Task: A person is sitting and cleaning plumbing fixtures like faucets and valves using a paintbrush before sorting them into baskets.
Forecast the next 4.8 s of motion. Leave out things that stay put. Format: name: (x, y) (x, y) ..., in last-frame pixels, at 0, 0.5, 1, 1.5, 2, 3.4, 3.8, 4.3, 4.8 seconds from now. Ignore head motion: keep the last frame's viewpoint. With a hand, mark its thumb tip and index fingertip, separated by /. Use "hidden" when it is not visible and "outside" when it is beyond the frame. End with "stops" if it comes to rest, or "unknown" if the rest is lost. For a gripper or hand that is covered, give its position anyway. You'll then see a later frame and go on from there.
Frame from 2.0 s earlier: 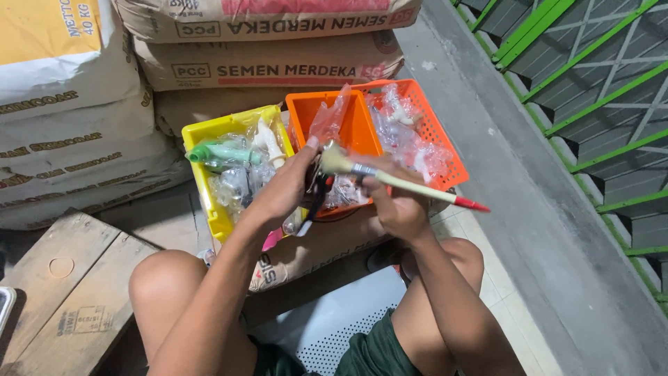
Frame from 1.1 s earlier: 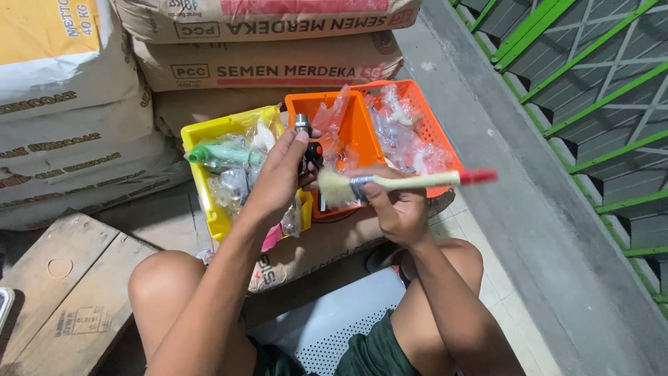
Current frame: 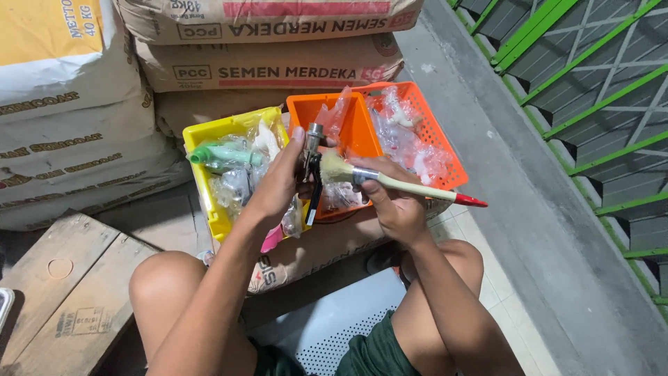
paintbrush with red-tipped cream handle: (401, 185) (402, 181) (409, 179) (386, 199) (403, 177) (342, 154) (272, 103) (292, 112) (287, 107)
metal faucet with black lever and orange dot: (311, 165) (317, 177) (319, 174) (302, 156) (318, 180) (322, 185) (277, 135) (310, 144) (306, 143)
left hand: (305, 116)/(336, 132) (322, 119)/(337, 124) (321, 126)/(334, 141) (295, 129)/(317, 143) (326, 141)/(341, 158) (331, 153)/(355, 176) (264, 109)/(294, 93) (297, 118)/(304, 91) (292, 115)/(299, 88)
right hand: (367, 179)/(354, 158) (373, 176)/(356, 162) (371, 174)/(359, 155) (345, 201)/(328, 184) (371, 172)/(357, 158) (324, 201)/(333, 194) (335, 177)/(332, 170) (317, 173)/(314, 172) (309, 182)/(324, 135)

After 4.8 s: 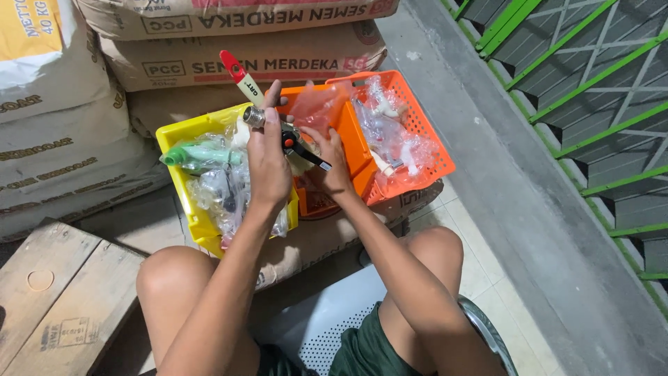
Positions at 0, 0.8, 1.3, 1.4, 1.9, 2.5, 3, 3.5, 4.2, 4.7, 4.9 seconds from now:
paintbrush with red-tipped cream handle: (261, 102) (286, 116) (300, 115) stops
metal faucet with black lever and orange dot: (286, 139) (315, 143) (325, 139) (330, 135) (361, 111) (322, 147) (328, 142) (354, 168) (392, 142) (384, 146) (352, 165)
clear plastic bag: (318, 109) (359, 99) (361, 113) (367, 109) (400, 98) (352, 119) (335, 128) (343, 148) (335, 139) (340, 143) (342, 144)
left hand: (269, 111)/(276, 81) (307, 121)/(302, 83) (316, 124)/(315, 100) (319, 125)/(318, 106) (314, 125)/(312, 108) (307, 132)/(323, 100) (298, 128)/(302, 107) (305, 143)/(302, 137) (300, 139)/(301, 118) (319, 143)/(312, 145) (318, 136)/(313, 150)
right hand: (295, 178)/(308, 129) (345, 143)/(347, 124) (330, 149)/(333, 139) (337, 145)/(338, 137) (369, 130)/(368, 122) (337, 160)/(329, 149) (338, 158)/(327, 145) (346, 179)/(344, 163) (411, 139)/(382, 125) (373, 153)/(389, 141) (341, 177)/(345, 158)

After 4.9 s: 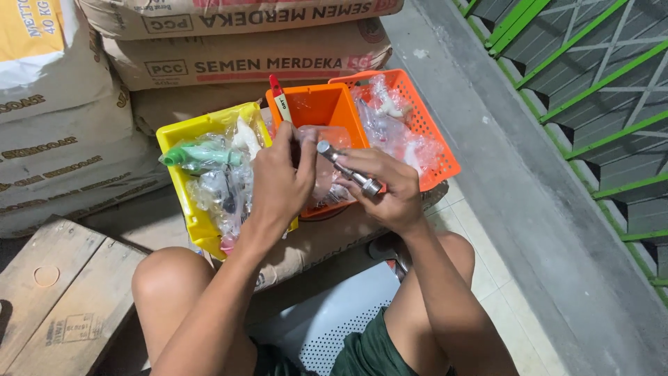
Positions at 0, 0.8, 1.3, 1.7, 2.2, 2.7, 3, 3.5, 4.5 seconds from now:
metal faucet with black lever and orange dot: (348, 168) (341, 160) (360, 148) (357, 148) (335, 156) (337, 157) (349, 168) (342, 185) (328, 203)
clear plastic bag: (327, 151) (329, 155) (339, 145) (342, 153) (337, 163) (341, 159) (349, 155) (351, 174) (334, 201)
left hand: (314, 138)/(309, 152) (322, 146)/(324, 160) (327, 158)/(315, 141) (340, 159)/(334, 163) (323, 149)/(325, 163) (324, 143)/(334, 159) (336, 149)/(344, 153) (327, 159)/(345, 147) (335, 181)/(340, 129)
right hand: (337, 180)/(340, 161) (338, 166)/(345, 149) (356, 151)/(359, 137) (347, 153)/(351, 150) (356, 152)/(356, 131) (353, 171)/(374, 101) (338, 175)/(333, 148) (355, 154)/(345, 160) (350, 173)/(341, 169)

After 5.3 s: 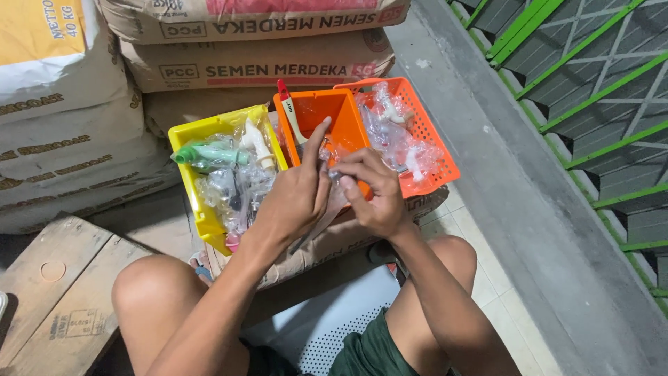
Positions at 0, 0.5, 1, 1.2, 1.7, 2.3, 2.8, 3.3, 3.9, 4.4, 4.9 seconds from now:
metal faucet with black lever and orange dot: (327, 204) (323, 208) (322, 205) (325, 204) (327, 195) hidden hidden (373, 154) (391, 165) stops
clear plastic bag: (331, 198) (328, 199) (326, 198) (329, 199) (334, 187) (340, 175) (340, 189) (373, 151) (392, 160) stops
left hand: (323, 171)/(328, 122) (320, 181)/(330, 138) (317, 163)/(322, 116) (318, 165)/(325, 122) (328, 154)/(330, 160) (348, 172)/(343, 131) (346, 179)/(337, 131) (324, 171)/(313, 95) (193, 105)/(178, 58) (234, 145)/(233, 122) (252, 156)/(254, 152)
right hand: (344, 175)/(329, 170) (330, 181)/(330, 171) (335, 177)/(323, 172) (336, 184)/(323, 174) (347, 175)/(350, 167) (339, 169)/(337, 170) (338, 185)/(333, 181) (400, 141)/(404, 137) (408, 154)/(398, 143) (323, 177)/(315, 159) (262, 207)/(261, 170)

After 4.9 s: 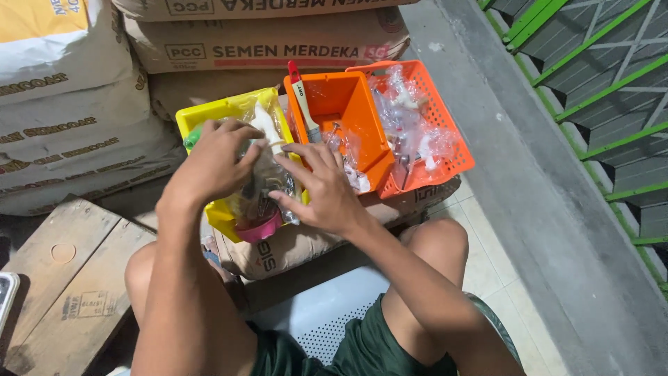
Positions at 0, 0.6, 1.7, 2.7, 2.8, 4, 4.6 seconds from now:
paintbrush with red-tipped cream handle: (306, 111) (306, 111) (306, 111) (306, 111) (306, 111) (303, 104) (483, 97)
metal faucet with black lever: hidden (250, 170) (336, 151) (346, 139) (345, 136) (320, 142) (454, 116)
clear plastic bag: hidden (251, 175) (329, 158) (343, 118) (341, 115) (302, 83) (340, 112)
left hand: (262, 143)/(263, 139) (242, 129)/(249, 118) (325, 142)/(333, 140) (323, 115)/(323, 109) (320, 114)/(321, 110) (269, 87)/(271, 82) (314, 124)/(296, 84)
right hand: (272, 196)/(272, 158) (269, 187)/(259, 152) (367, 130)/(364, 114) (371, 133)/(361, 123) (373, 127)/(360, 119) (319, 144)/(321, 138) (439, 107)/(429, 116)

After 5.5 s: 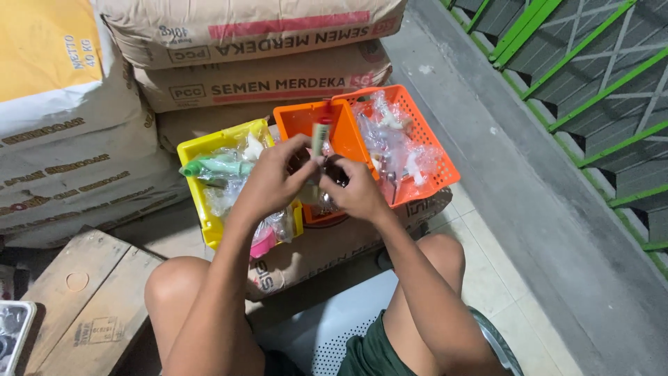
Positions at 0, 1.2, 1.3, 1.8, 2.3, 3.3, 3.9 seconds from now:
paintbrush with red-tipped cream handle: (318, 146) (311, 144) (325, 164) (335, 156) (331, 146) (332, 147) (324, 153)
metal faucet with black lever: (332, 172) (342, 182) (348, 182) (353, 187) (354, 193) (348, 188) (358, 187)
left hand: (320, 160)/(326, 150) (320, 165)/(320, 164) (327, 172)/(330, 174) (338, 167)/(337, 165) (339, 159)/(339, 155) (337, 165)/(334, 163) (334, 155)/(336, 152)
right hand: (317, 177)/(324, 180) (356, 151)/(332, 144) (361, 155)/(338, 148) (367, 161)/(347, 155) (366, 159)/(345, 154) (361, 158)/(339, 156) (371, 147)/(344, 143)

